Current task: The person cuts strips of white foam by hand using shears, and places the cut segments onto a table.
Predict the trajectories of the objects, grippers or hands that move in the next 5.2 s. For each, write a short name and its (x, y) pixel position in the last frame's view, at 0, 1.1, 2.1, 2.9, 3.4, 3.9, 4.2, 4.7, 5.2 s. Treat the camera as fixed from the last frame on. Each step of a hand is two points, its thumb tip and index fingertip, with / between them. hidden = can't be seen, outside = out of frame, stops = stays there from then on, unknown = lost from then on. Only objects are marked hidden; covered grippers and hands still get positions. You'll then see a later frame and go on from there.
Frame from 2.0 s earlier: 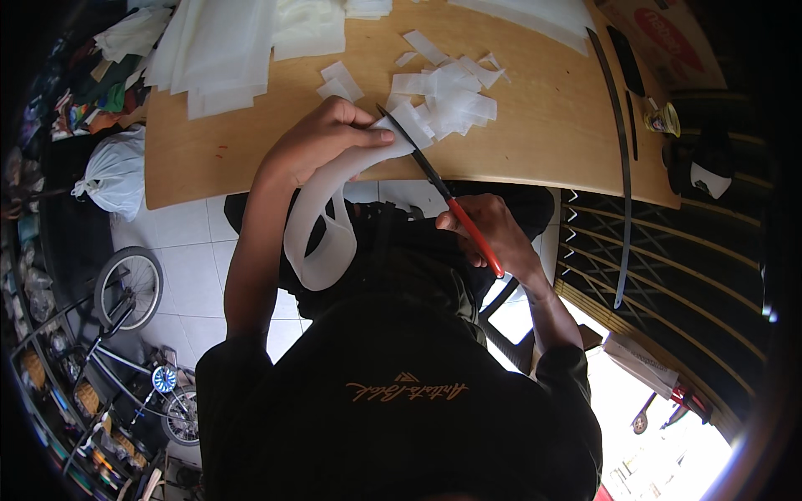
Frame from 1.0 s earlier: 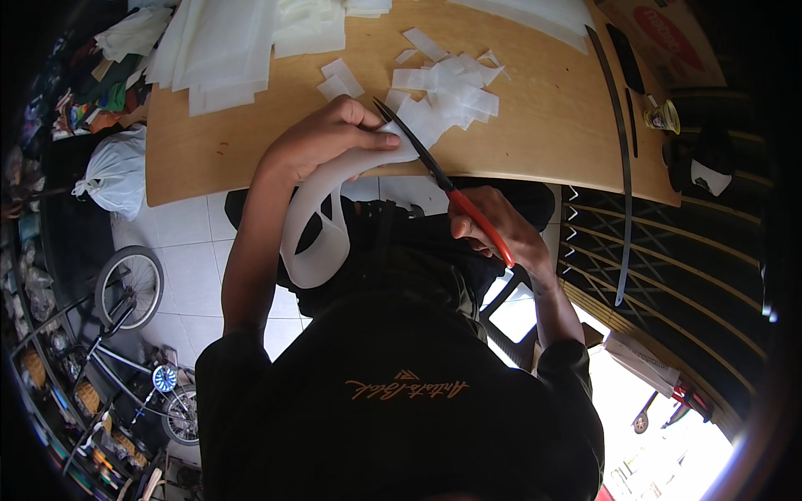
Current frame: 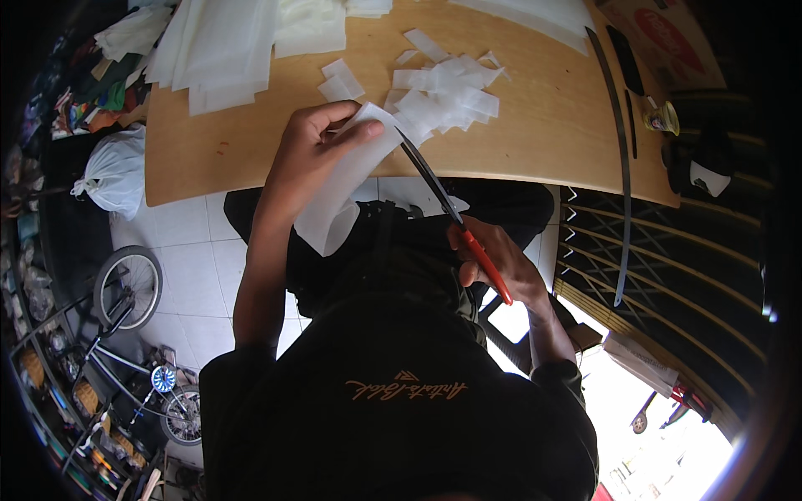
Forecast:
red-handled shears: (457, 220) (468, 223) (459, 213) (448, 197) (445, 188) (465, 225) stops
long white foam strip: (343, 188) (350, 200) (355, 201) (325, 209) (322, 208) (350, 187) (358, 192) stops
left hand: (381, 130)/(376, 128) (390, 157)/(372, 115) (395, 158)/(389, 153) (402, 152)/(397, 153) (407, 157)/(403, 158) (382, 133)/(375, 123) (386, 130)/(382, 121) (385, 149)/(384, 120) (384, 145)/(375, 127)
right hand: (462, 285)/(464, 248) (459, 288)/(476, 249) (443, 248)/(477, 244) (436, 232)/(464, 235) (431, 219)/(456, 228) (459, 295)/(469, 251) (446, 290)/(471, 258) (453, 278)/(474, 260) (467, 301)/(468, 253)

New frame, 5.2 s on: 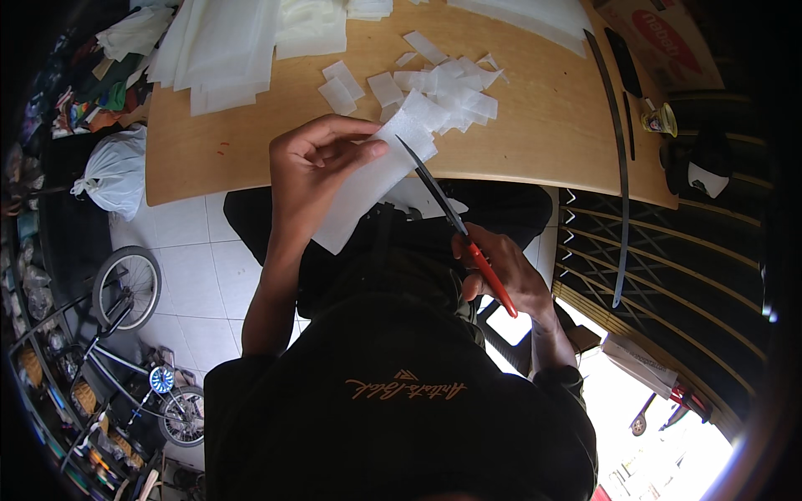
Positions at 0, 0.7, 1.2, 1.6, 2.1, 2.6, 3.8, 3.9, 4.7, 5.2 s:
red-handled shears: (462, 230) (459, 225) (455, 223) (455, 220) (452, 214) (447, 194) (505, 194) (503, 194) (479, 217) (454, 245)
long white foam strip: (362, 192) (366, 196) (362, 194) (362, 200) (353, 203) (347, 202) (410, 227) (414, 229) (391, 214) (384, 206)
left hand: (383, 146)/(375, 128) (380, 157)/(379, 121) (384, 157)/(378, 151) (391, 159)/(383, 151) (392, 153)/(387, 145) (395, 148)/(391, 143) (428, 193)/(415, 182) (436, 215)/(425, 201) (407, 189)/(396, 183) (403, 176)/(392, 165)
right hand: (466, 301)/(466, 254) (446, 264)/(470, 255) (435, 261)/(462, 249) (439, 286)/(458, 242) (432, 254)/(467, 243) (427, 231)/(466, 226) (462, 230)/(457, 219) (457, 222)/(457, 211) (456, 256)/(453, 238) (446, 298)/(452, 264)

